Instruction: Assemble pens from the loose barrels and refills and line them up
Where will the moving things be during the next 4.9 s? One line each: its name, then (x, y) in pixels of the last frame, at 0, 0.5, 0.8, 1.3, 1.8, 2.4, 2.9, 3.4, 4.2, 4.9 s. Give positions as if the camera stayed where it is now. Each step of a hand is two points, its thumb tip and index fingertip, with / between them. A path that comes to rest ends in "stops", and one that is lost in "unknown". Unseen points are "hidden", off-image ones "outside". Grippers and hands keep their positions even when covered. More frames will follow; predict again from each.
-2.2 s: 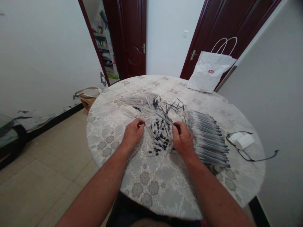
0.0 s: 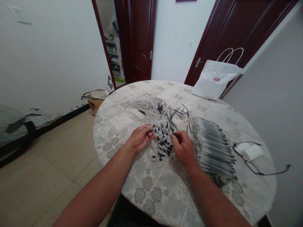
translucent gel pen: (164, 131) (162, 132) (163, 132) (163, 132) (159, 134) (162, 135) (207, 128) (208, 130) hidden hidden
clear pen cap: (151, 127) (151, 127) (150, 125) (151, 125) (151, 128) (156, 130) (199, 125) hidden hidden hidden
left hand: (153, 126)/(153, 127) (153, 127)/(153, 127) (150, 125)/(150, 124) (150, 124)/(149, 123) (149, 123)/(147, 123) (157, 128)/(156, 127) (159, 132)/(158, 133) (157, 135)/(158, 134) (159, 144)/(163, 141) (158, 142)/(161, 140)
right hand: (173, 136)/(174, 136) (171, 139)/(171, 138) (172, 139)/(172, 138) (171, 139)/(171, 138) (166, 140)/(164, 138) (164, 140)/(162, 140) (208, 131)/(206, 130) (214, 133)/(210, 131) (174, 139)/(175, 139) (180, 134)/(177, 132)

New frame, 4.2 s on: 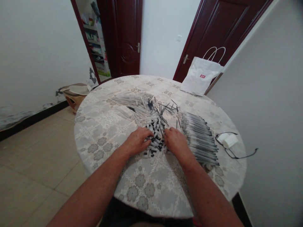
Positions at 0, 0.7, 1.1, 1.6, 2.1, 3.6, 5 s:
black ink refill: hidden (166, 123) (164, 124) (164, 124) (164, 124) (159, 126) hidden
translucent pen barrel: hidden hidden hidden hidden hidden (137, 121) (149, 131)
left hand: (150, 141)/(154, 138) (149, 139)/(152, 137) (148, 136)/(150, 132) (139, 134)/(144, 132) (144, 133)/(141, 134) (137, 119)/(135, 120) (150, 130)/(148, 129)
right hand: (165, 135)/(165, 135) (170, 130)/(168, 128) (168, 130)/(165, 128) (169, 130)/(165, 128) (169, 130)/(165, 128) (172, 129)/(169, 127) (157, 138)/(156, 135)

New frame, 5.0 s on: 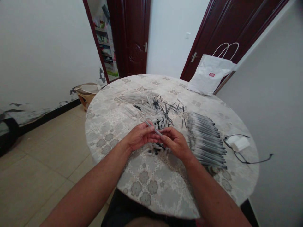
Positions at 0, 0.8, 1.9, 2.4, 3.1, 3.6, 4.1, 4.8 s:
translucent pen barrel: (153, 129) (144, 120) (151, 124) (151, 124) (151, 125) (151, 125) (151, 125) (153, 126)
black pen tip: hidden (167, 139) (162, 128) (162, 129) (163, 129) (163, 129) (163, 130) hidden
left hand: (154, 128)/(153, 127) (144, 118)/(144, 119) (152, 123)/(151, 122) (153, 124)/(151, 122) (155, 125)/(152, 124) (156, 126)/(153, 126) stops
right hand: (162, 137)/(160, 133) (169, 140)/(167, 140) (163, 130)/(164, 128) (162, 131)/(162, 130) (164, 132)/(163, 129) (165, 131)/(164, 133) (165, 133)/(164, 134) (167, 131)/(166, 139)

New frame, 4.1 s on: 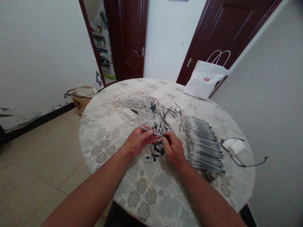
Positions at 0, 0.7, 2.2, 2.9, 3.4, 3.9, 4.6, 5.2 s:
translucent pen barrel: (149, 131) (151, 132) (150, 131) (151, 132) (167, 123) (166, 122) (157, 131) (155, 131)
left hand: (154, 132)/(152, 132) (155, 133)/(153, 132) (155, 133)/(153, 132) (155, 132)/(153, 133) (149, 135)/(152, 134) (151, 140)/(155, 138) (139, 122)/(138, 121) (143, 123)/(141, 122)
right hand: (163, 139)/(162, 139) (165, 137)/(164, 144) (164, 139)/(163, 141) (164, 137)/(162, 144) (176, 131)/(174, 129) (174, 132)/(171, 130) (166, 138)/(165, 136) (164, 138)/(162, 136)

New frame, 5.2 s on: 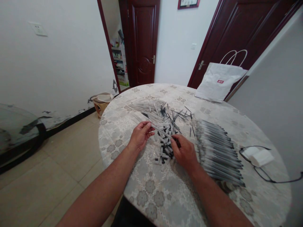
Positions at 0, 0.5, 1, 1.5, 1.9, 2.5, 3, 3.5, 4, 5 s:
translucent pen barrel: (164, 133) (162, 133) (164, 135) (209, 133) (217, 137) hidden hidden hidden hidden hidden
clear pen cap: (152, 125) (154, 127) (158, 129) (199, 130) hidden hidden hidden hidden hidden hidden
black ink refill: hidden hidden hidden hidden hidden hidden hidden (174, 128) (174, 126) (163, 131)
left hand: (152, 124)/(150, 124) (152, 125)/(152, 125) (157, 126)/(156, 125) (158, 131)/(157, 130) (157, 135)/(157, 132) (156, 136)/(157, 135) (155, 137)/(156, 133) (156, 138)/(156, 136) (153, 136)/(150, 136) (152, 124)/(149, 123)
right hand: (172, 140)/(170, 138) (170, 141)/(168, 140) (169, 140)/(168, 140) (214, 137)/(211, 136) (226, 142)/(222, 140) (204, 138)/(199, 136) (176, 139)/(179, 139) (180, 138)/(181, 139) (176, 135)/(177, 136) (170, 140)/(169, 139)

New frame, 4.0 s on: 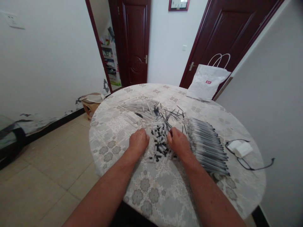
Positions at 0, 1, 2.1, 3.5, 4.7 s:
black ink refill: (167, 125) (157, 130) hidden hidden hidden
translucent pen barrel: hidden (143, 125) (151, 132) (144, 127) (149, 129)
black pen tip: hidden hidden hidden (166, 142) (160, 133)
left hand: (147, 135)/(144, 136) (145, 124)/(143, 123) (153, 132)/(152, 131) (145, 125)/(144, 126) (153, 130)/(152, 129)
right hand: (169, 133)/(170, 134) (163, 138)/(162, 137) (159, 137)/(160, 138) (168, 144)/(167, 144) (161, 136)/(162, 135)

